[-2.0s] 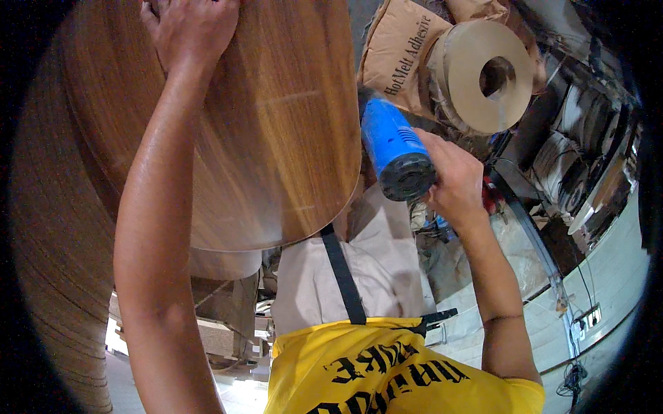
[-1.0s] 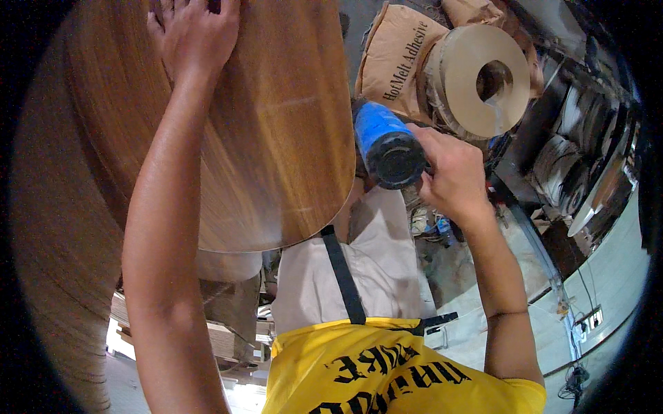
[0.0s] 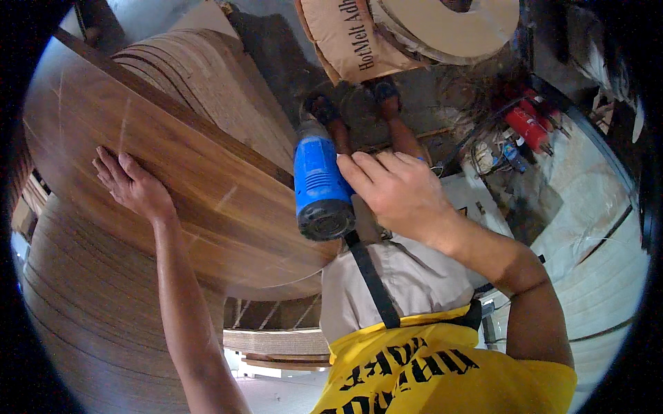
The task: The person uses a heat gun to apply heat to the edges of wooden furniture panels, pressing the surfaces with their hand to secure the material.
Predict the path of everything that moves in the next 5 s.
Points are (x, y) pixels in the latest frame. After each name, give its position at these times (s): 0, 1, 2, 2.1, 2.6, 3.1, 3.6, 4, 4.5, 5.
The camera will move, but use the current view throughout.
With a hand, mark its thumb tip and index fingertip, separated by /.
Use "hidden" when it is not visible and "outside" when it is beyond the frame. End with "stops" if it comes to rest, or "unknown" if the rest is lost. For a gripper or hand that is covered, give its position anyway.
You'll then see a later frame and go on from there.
blue heat gun: (321, 178) (310, 175) (334, 160) (329, 167) (331, 164) (347, 156) (373, 182) (351, 159) (362, 198) (339, 184)
left hand: (121, 156)/(101, 145) (122, 153)/(101, 145) (126, 147)/(102, 144) (126, 147)/(102, 144) (131, 135)/(104, 135) (131, 129)/(104, 133) (130, 124)/(104, 130) (134, 116)/(106, 124) (120, 134)/(97, 134) (112, 149)/(94, 150)
right hand: (363, 186)/(350, 160) (351, 171)/(338, 150) (374, 159)/(354, 139) (370, 160)/(349, 140) (375, 161)/(351, 141) (395, 158)/(355, 129) (411, 194)/(386, 165) (400, 176)/(374, 144) (392, 208)/(380, 179) (371, 180)/(358, 162)

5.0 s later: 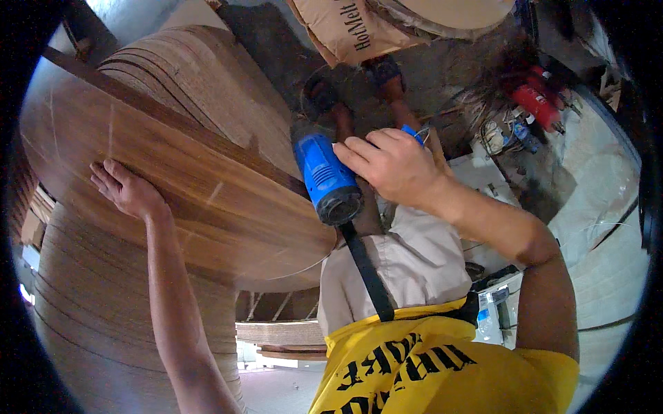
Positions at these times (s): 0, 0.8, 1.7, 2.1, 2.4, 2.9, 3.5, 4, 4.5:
blue heat gun: (326, 173) (299, 163) (328, 181) (316, 169) (310, 169) (290, 153) (325, 177) (322, 162) (334, 160)
right hand: (360, 167)/(346, 149) (331, 151)/(320, 134) (363, 173)/(343, 158) (352, 159)/(333, 145) (344, 157)/(324, 141) (325, 141)/(305, 125) (366, 180)/(353, 154) (364, 164)/(341, 135) (379, 178)/(353, 141)

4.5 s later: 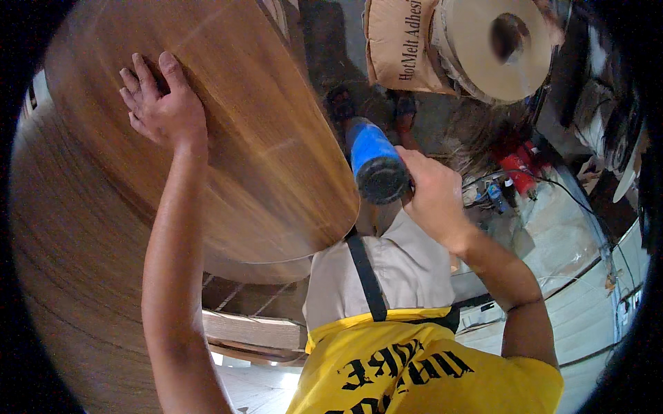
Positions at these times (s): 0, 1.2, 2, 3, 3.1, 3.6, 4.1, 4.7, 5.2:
blue heat gun: (375, 159) (389, 126) (422, 138) (408, 149) (407, 150) (407, 154) stops
left hand: (170, 55)/(135, 54) (238, 27)/(184, 4) (218, 82)/(174, 58) (277, 162)/(210, 119) (278, 163)/(210, 119) (272, 161)/(208, 122) (271, 163)/(205, 125) (269, 162)/(205, 128) (277, 164)/(201, 128)
right hand: (407, 187)/(400, 149) (425, 157)/(403, 114) (428, 171)/(444, 144) (409, 182)/(434, 163) (409, 185)/(434, 164) (415, 193)/(440, 174) (415, 188)/(437, 172) (418, 191)/(441, 173) (421, 194)/(445, 176)

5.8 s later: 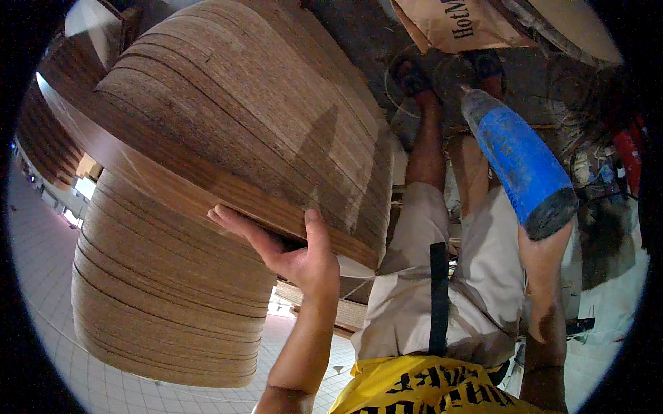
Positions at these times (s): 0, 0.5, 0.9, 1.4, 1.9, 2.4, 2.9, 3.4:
blue heat gun: (516, 161) (515, 163) (518, 163) (523, 160) (572, 137) hidden hidden hidden
left hand: (306, 213)/(217, 210) (305, 212)/(218, 209) (324, 227)/(225, 208) (313, 219)/(241, 199) (308, 210)/(241, 197) (313, 194)/(242, 185) (338, 216)/(278, 197) (319, 240)/(330, 237)
right hand: (518, 218)/(555, 190) (519, 213)/(553, 194) (519, 210)/(553, 193) (520, 213)/(554, 196) (562, 179)/(560, 160) unknown

